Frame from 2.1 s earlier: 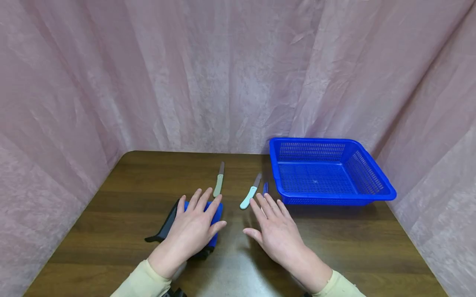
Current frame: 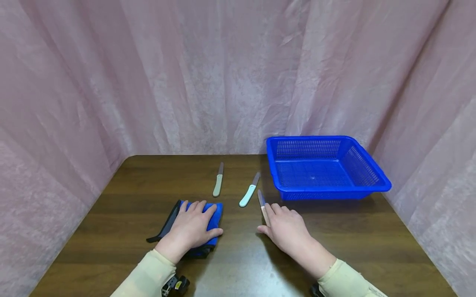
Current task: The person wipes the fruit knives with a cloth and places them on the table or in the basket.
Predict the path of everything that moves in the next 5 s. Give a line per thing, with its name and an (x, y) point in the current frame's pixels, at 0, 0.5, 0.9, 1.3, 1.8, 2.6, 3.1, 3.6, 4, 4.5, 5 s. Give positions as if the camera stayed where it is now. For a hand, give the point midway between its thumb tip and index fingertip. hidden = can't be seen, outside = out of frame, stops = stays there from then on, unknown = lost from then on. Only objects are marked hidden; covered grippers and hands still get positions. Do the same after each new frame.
blue cloth with black trim: (193, 228) (192, 228) (192, 231) (192, 232) (192, 232) (195, 229) (200, 229) (207, 224) (213, 220) (216, 217) (218, 219)
pale pink-handled fruit knife: (263, 210) (265, 210) (266, 211) (269, 212) (271, 214) (266, 210) (259, 207) (258, 204) stops
left hand: (217, 218) (215, 217) (214, 217) (214, 218) (213, 215) (215, 210) (218, 207) (227, 203) (234, 200) (238, 201) (243, 203)
right hand: (260, 216) (266, 218) (269, 217) (274, 217) (277, 219) (270, 215) (263, 211) (259, 207) (260, 205) (258, 205) (257, 207)

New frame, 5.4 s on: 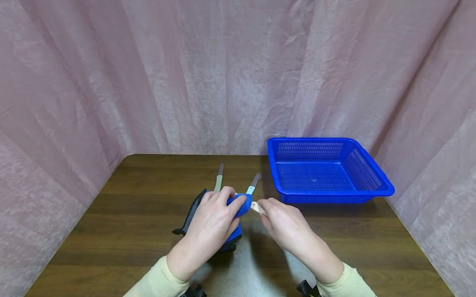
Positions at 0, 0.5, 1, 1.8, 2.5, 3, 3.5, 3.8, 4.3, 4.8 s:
blue cloth with black trim: (217, 222) (217, 223) (214, 221) (207, 218) (199, 213) (209, 217) (216, 222) (217, 223) (216, 223) (212, 221)
left hand: (242, 207) (242, 209) (238, 205) (230, 199) (221, 193) (232, 199) (242, 207) (243, 208) (241, 207) (235, 203)

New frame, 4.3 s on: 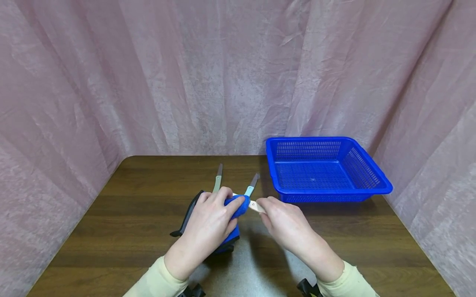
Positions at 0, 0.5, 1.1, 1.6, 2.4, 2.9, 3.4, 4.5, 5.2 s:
blue cloth with black trim: (215, 223) (211, 221) (204, 217) (200, 215) (200, 214) (201, 213) (201, 213) (203, 214) (213, 217)
left hand: (240, 207) (234, 202) (225, 196) (222, 193) (221, 191) (222, 191) (222, 191) (224, 192) (235, 197)

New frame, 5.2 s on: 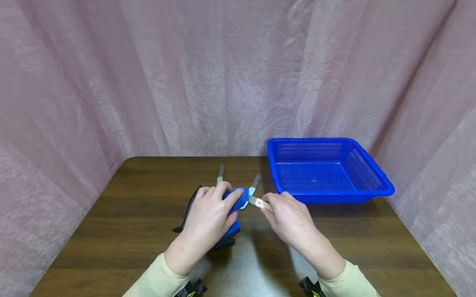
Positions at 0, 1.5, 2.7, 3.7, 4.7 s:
left hand: (237, 198) (241, 202) (227, 192) (231, 193) (243, 205)

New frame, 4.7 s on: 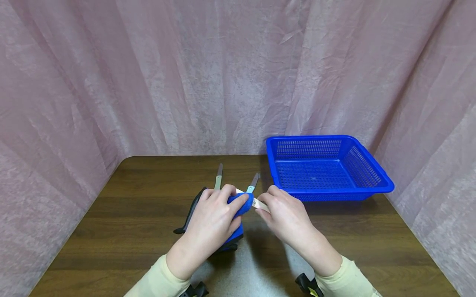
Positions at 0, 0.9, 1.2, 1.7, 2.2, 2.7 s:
blue cloth with black trim: (218, 222) (212, 219) (209, 217) (206, 215) (199, 212) (199, 210)
pale pink-handled fruit knife: (259, 205) (258, 204) (258, 203) (258, 203) (259, 202) (269, 191)
left hand: (242, 204) (235, 199) (232, 196) (227, 193) (220, 189) (219, 188)
right hand: (255, 207) (255, 207) (255, 207) (255, 207) (256, 206) (267, 196)

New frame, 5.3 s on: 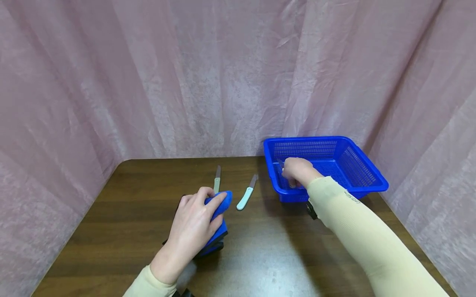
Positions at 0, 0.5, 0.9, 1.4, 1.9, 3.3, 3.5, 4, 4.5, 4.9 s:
right hand: (287, 180) (289, 181) (286, 183) (284, 184) (284, 186) (274, 171) (270, 173) (257, 181) (242, 197) (239, 204)

